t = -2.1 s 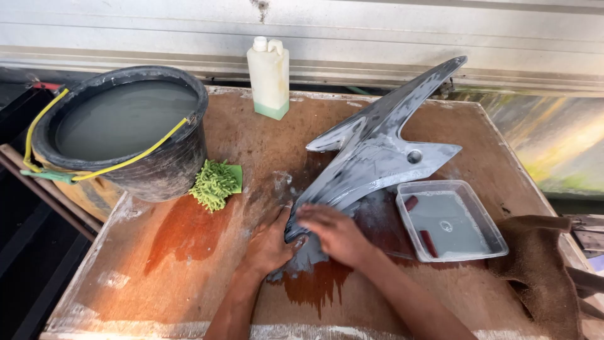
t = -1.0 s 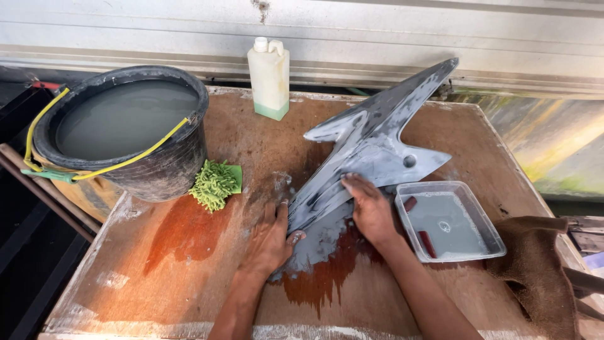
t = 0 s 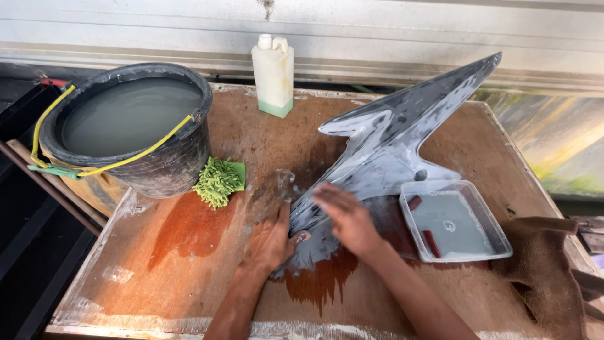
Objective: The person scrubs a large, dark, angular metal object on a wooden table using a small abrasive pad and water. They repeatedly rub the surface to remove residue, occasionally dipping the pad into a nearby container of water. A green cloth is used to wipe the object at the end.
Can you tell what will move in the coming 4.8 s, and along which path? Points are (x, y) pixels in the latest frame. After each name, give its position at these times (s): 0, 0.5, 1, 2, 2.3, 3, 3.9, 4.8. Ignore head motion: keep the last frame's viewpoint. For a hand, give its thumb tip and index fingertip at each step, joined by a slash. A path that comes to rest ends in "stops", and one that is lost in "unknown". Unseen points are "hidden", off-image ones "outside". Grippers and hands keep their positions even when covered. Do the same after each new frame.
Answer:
small abrasive pad: (319, 194) (303, 202) hidden hidden (336, 177) hidden (344, 164) hidden
right hand: (333, 209)/(309, 195) (318, 218)/(295, 214) (337, 201)/(318, 188) (344, 201)/(323, 186) (347, 200)/(327, 182) (349, 193)/(330, 182) (353, 178)/(336, 167) (345, 184)/(324, 173)

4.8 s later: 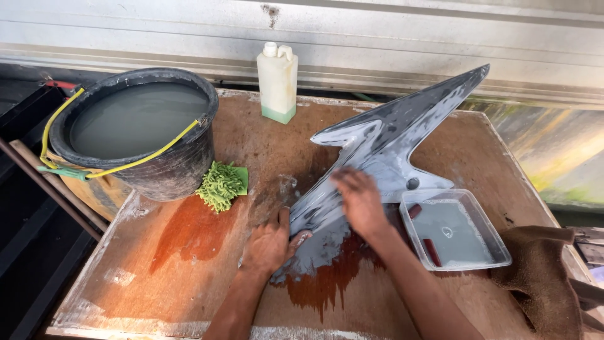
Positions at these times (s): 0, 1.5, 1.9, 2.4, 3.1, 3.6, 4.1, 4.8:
right hand: (347, 189)/(327, 178) (350, 194)/(326, 177) (352, 199)/(327, 183) (368, 183)/(351, 166) (334, 201)/(318, 193) (357, 188)/(332, 179) (368, 185)/(350, 167) (335, 204)/(317, 199)

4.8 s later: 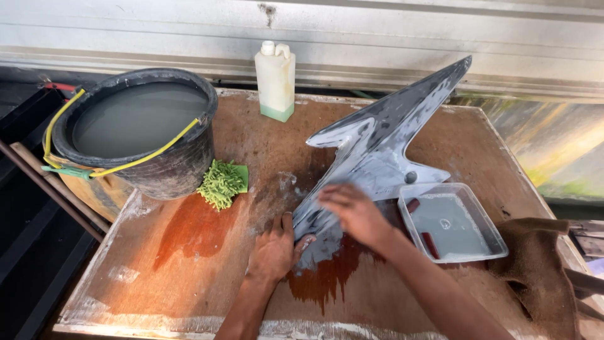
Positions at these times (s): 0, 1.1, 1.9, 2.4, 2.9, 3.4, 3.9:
small abrasive pad: hidden hidden hidden (308, 208) (324, 195) (340, 183) (355, 172)
right hand: (335, 203)/(317, 198) (329, 216)/(309, 204) (335, 210)/(314, 194) (325, 220)/(305, 209) (342, 210)/(318, 199) (354, 193)/(334, 180) (359, 189)/(343, 175)

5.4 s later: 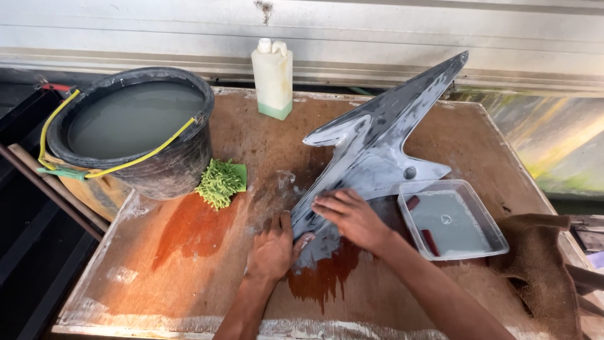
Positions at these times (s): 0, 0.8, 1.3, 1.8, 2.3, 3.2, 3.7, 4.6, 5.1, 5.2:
small abrasive pad: (318, 200) (315, 208) (329, 197) (342, 185) hidden hidden (316, 188) (316, 193) (331, 180) (336, 176)
left hand: (312, 234)/(282, 214) (312, 237)/(282, 217) (311, 236)/(282, 217) (312, 235)/(282, 216) (312, 235)/(283, 215) (304, 233)/(278, 218) (294, 239)/(275, 219) (302, 234)/(281, 213) stops
right hand: (338, 215)/(316, 198) (333, 217)/(312, 205) (338, 211)/(318, 198) (352, 205)/(333, 184) (343, 211)/(324, 192) (335, 205)/(314, 192) (332, 199)/(314, 189) (335, 206)/(313, 195) (333, 209)/(313, 193) (358, 181)/(341, 167)

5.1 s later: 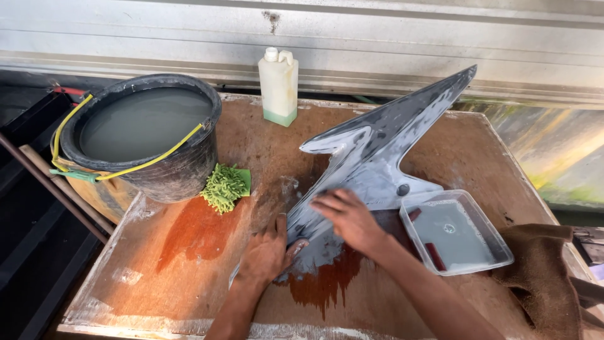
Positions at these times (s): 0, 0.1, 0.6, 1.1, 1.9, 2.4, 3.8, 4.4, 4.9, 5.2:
gray angular fairing panel: (367, 162) (367, 160) (365, 162) (364, 166) (361, 167) (360, 166) (371, 168) (369, 165) (379, 166) (381, 164)
small abrasive pad: (333, 185) (338, 181) (354, 167) (355, 171) (350, 169) (347, 168) (355, 177) (361, 172) (366, 168) (369, 165)
left hand: (306, 240)/(277, 215) (306, 240)/(277, 214) (305, 243)/(276, 219) (304, 251)/(274, 226) (305, 250)/(274, 229) (305, 252)/(274, 232) (321, 283)/(312, 255) (338, 270)/(311, 243) (330, 260)/(308, 231) (331, 259)/(310, 232)
right hand: (334, 214)/(315, 198) (360, 186)/(343, 172) (362, 192)/(345, 171) (363, 190)/(343, 172) (344, 199)/(328, 181) (358, 188)/(339, 172) (372, 203)/(348, 182) (365, 209)/(342, 193) (364, 219)/(341, 201) (384, 187)/(362, 170)

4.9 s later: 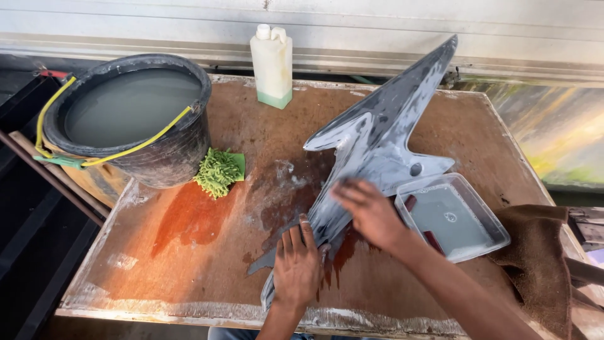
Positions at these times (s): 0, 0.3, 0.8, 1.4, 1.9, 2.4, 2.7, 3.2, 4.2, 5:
small abrasive pad: (360, 153) (362, 151) hidden hidden hidden hidden (430, 205) hidden hidden hidden
left hand: (323, 247)/(300, 218) (324, 246)/(302, 219) (316, 245)/(300, 216) (310, 232)/(293, 199) (307, 229)/(291, 197) (306, 227)/(287, 199) (310, 229)/(289, 201) stops
right hand: (357, 206)/(334, 188) (378, 173)/(355, 155) (374, 179)/(352, 162) (345, 207)/(323, 198) (434, 213)/(438, 204) (439, 218)/(433, 205) (432, 212)/(428, 204) (402, 183)/(390, 176) (333, 193)/(311, 184) (361, 169)/(346, 159)

